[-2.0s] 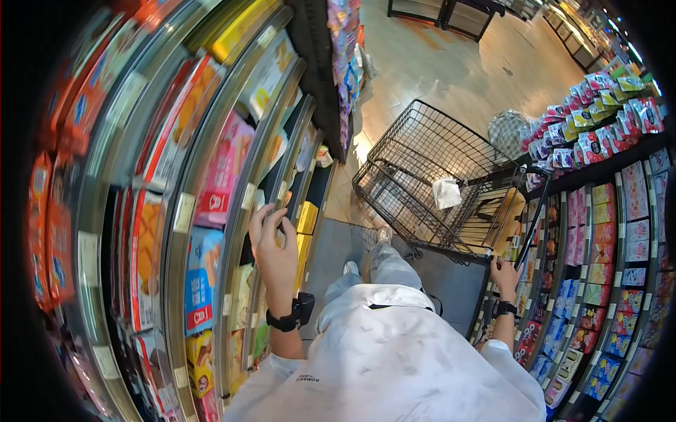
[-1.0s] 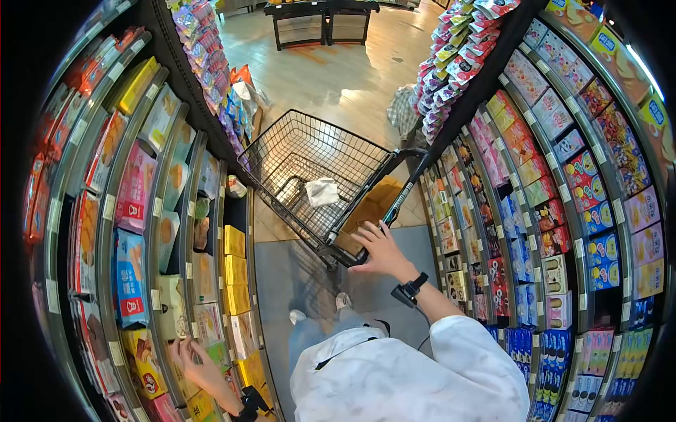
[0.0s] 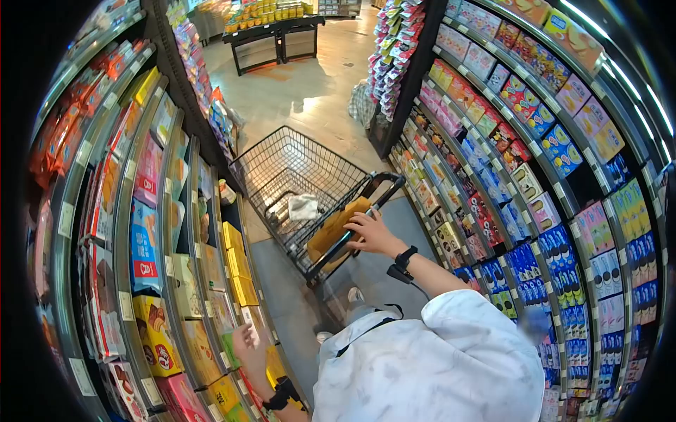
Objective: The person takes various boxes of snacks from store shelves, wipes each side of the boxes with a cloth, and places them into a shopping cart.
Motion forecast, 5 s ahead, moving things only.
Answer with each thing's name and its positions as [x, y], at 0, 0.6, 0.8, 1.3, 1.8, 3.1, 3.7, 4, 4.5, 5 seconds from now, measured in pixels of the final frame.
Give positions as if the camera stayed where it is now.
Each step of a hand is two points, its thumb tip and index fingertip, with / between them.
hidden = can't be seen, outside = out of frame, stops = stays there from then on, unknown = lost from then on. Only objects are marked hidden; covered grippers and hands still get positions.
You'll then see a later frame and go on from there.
black wire shopping cart: [308, 200] [316, 217] [317, 211] [309, 170] [305, 139] [360, 117] [366, 103] [383, 115] [392, 121] [399, 112]
left hand: [265, 332]/[248, 324] [327, 302]/[315, 280] [335, 300]/[330, 289] [332, 252]/[327, 246] [296, 211]/[300, 205] [294, 130]/[302, 131] [314, 110]/[321, 114] [325, 106]/[331, 111] [340, 100]/[346, 109] [346, 98]/[352, 106]
right hand: [349, 244]/[346, 226] [365, 267]/[365, 251] [371, 261]/[371, 243] [365, 214]/[364, 199] [338, 190]/[344, 177] [324, 155]/[331, 168] [322, 123]/[326, 146] [329, 138]/[322, 160] [340, 140]/[324, 153] [348, 112]/[346, 118]

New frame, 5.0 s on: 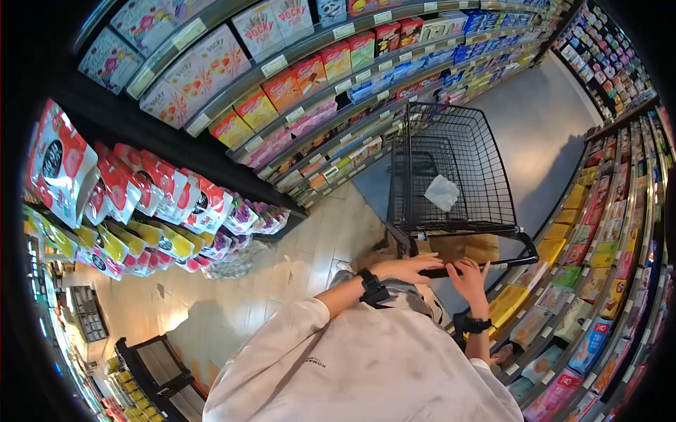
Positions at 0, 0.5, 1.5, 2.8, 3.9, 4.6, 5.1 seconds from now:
black wire shopping cart: [454, 188] [466, 188] [474, 195] stops
white wiping cloth: [441, 193] [441, 193] [441, 193] [466, 175] [330, 117] [412, 108] [427, 92]
yellow and red snack box: [231, 130] [231, 130] [231, 130] [241, 140] [342, 157] [398, 155] [389, 133]
left hand: [428, 281]/[445, 266] [325, 179]/[324, 176] [271, 132]/[272, 130] [242, 125]/[226, 122] [340, 130]/[344, 116] [382, 157]/[394, 127] [375, 144]/[366, 115]
right hand: [450, 267]/[452, 267] [469, 268]/[475, 277] [469, 201]/[472, 190] [475, 193]/[477, 195] [358, 182]/[369, 155] [396, 165]/[407, 143] [452, 149]/[447, 145]

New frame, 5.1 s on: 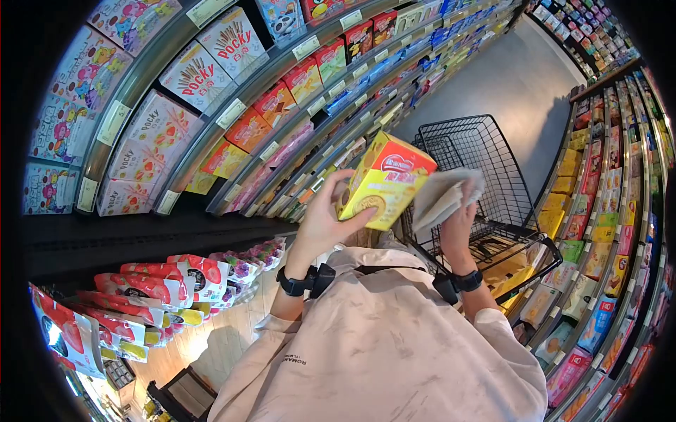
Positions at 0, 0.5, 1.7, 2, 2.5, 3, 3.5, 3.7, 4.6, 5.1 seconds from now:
white wiping cloth: [446, 195] [450, 181] [431, 207] [433, 218] [411, 214] [400, 209] [415, 207] [451, 190] [423, 207] [408, 200]
yellow and red snack box: [384, 183] [390, 192] [395, 220] [395, 221] [376, 207] [378, 217] [388, 208] [396, 204] [378, 195] [371, 198]
left hand: [372, 213]/[356, 174] [367, 219]/[374, 188] [397, 233]/[390, 204] [396, 234]/[387, 208] [373, 222]/[379, 201] [375, 221]/[381, 188] [394, 231]/[384, 168] [381, 216]/[367, 161] [363, 200]/[344, 166] [379, 222]/[338, 148]
right hand: [457, 189]/[449, 178] [452, 182]/[433, 168] [428, 206]/[408, 189] [452, 223]/[413, 189] [409, 214]/[402, 197] [396, 234]/[397, 192] [403, 225]/[408, 194] [427, 204]/[430, 182] [402, 221]/[411, 185] [400, 225]/[393, 192]

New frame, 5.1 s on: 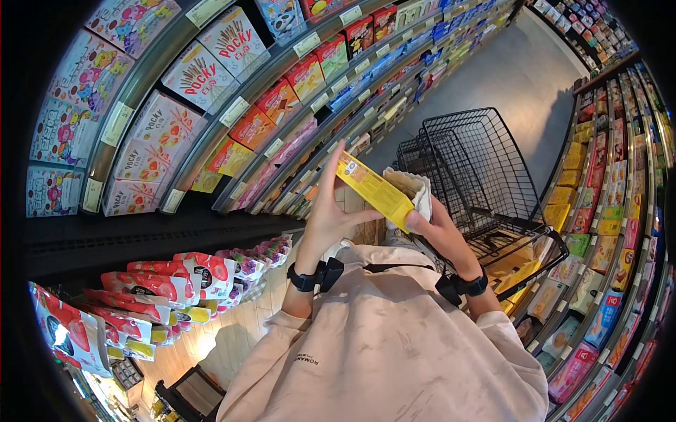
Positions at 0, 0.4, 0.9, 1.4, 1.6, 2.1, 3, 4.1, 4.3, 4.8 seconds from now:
white wiping cloth: [412, 192] [419, 191] [422, 189] [422, 190] [422, 190] [423, 192] [375, 197] [407, 199] [410, 181] [408, 192]
yellow and red snack box: [375, 191] [374, 191] [374, 187] [374, 188] [374, 189] [376, 191] [367, 180] [381, 226] [390, 224] [377, 210]
left hand: [383, 214]/[341, 142] [381, 219]/[330, 139] [377, 217]/[334, 142] [377, 219]/[335, 145] [378, 219]/[336, 145] [381, 223]/[336, 149] [382, 208]/[340, 143] [385, 236]/[381, 191] [386, 231]/[379, 187] [369, 207]/[361, 175]
right hand: [405, 217]/[397, 185] [420, 204]/[404, 180] [415, 199]/[405, 179] [414, 198]/[406, 180] [415, 198]/[406, 181] [415, 201]/[408, 183] [377, 248]/[366, 201] [403, 231]/[395, 196] [427, 203]/[409, 191] [417, 175]/[383, 176]

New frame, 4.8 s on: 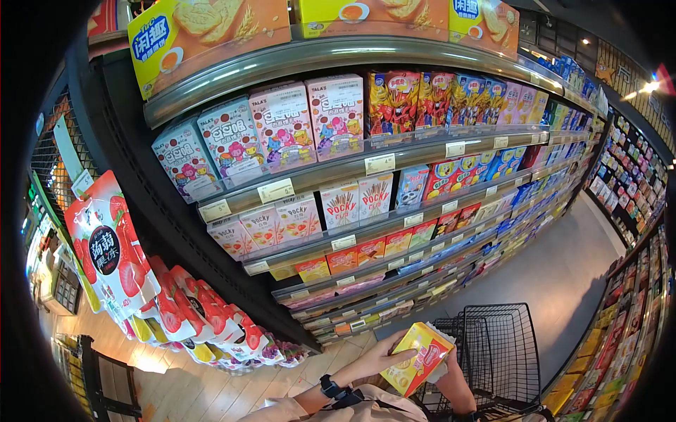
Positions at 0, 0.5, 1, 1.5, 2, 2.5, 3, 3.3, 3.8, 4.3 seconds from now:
white wiping cloth: [441, 353] [453, 344] [449, 360] [449, 355] [456, 360] stops
yellow and red snack box: [416, 359] [419, 355] [421, 353] [421, 349] [430, 352] [431, 356] [426, 355] [430, 352] stops
pink cartoon pony snack box: [337, 116] [337, 116] [337, 116] [337, 116] [337, 116] [339, 112] [337, 114] [345, 167] [345, 244] [345, 255]
left hand: [415, 353]/[416, 332] [415, 352]/[417, 330] [417, 352]/[418, 320] [398, 318]/[394, 294] [333, 150]/[329, 105] [341, 126]/[340, 77] [343, 135]/[330, 102] [325, 187]/[276, 130] [327, 272]/[328, 259] [318, 273]/[314, 254]
right hand: [453, 343]/[428, 338] [439, 360]/[443, 347] [424, 373]/[434, 348] [427, 371]/[436, 344] [436, 371]/[444, 352] [437, 373]/[444, 357] [433, 376]/[441, 356] [434, 370]/[441, 354] stops

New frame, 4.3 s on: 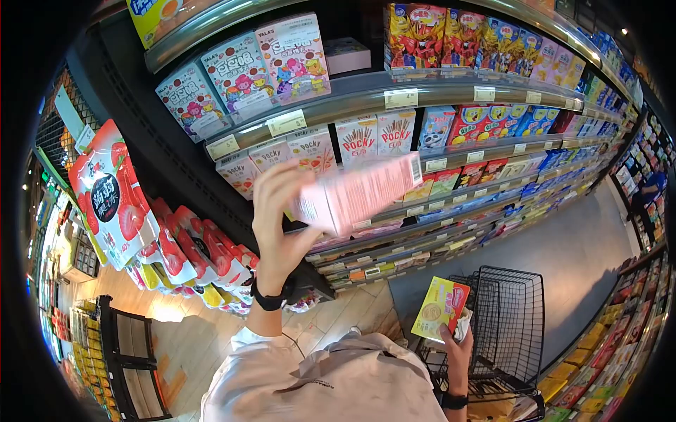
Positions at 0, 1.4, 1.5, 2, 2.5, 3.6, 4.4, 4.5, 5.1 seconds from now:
white wiping cloth: [463, 325] [460, 335] [460, 336] [458, 334] [458, 333] [457, 332] [468, 334] [477, 335] [497, 363]
yellow and red snack box: [440, 310] [438, 321] [438, 321] [436, 319] [435, 318] [434, 317] [446, 319] [457, 320] [487, 352]
pink cartoon pony snack box: [357, 193] [379, 209] [379, 209] [378, 209] [376, 222] [379, 229] [382, 245] [385, 246] [409, 264]
left hand: [324, 208]/[317, 185] [350, 197]/[370, 195] [349, 197]/[370, 196] [350, 198]/[374, 197] [350, 190]/[351, 183] [359, 196]/[357, 183] [382, 221]/[375, 202] [392, 237]/[383, 213] [412, 273]/[410, 251]
right hand: [443, 328]/[453, 313] [441, 338]/[450, 325] [441, 338]/[449, 326] [439, 336]/[447, 324] [439, 335]/[447, 322] [438, 333]/[445, 322] [453, 334]/[459, 324] [465, 334]/[469, 327] [494, 357]/[492, 359]

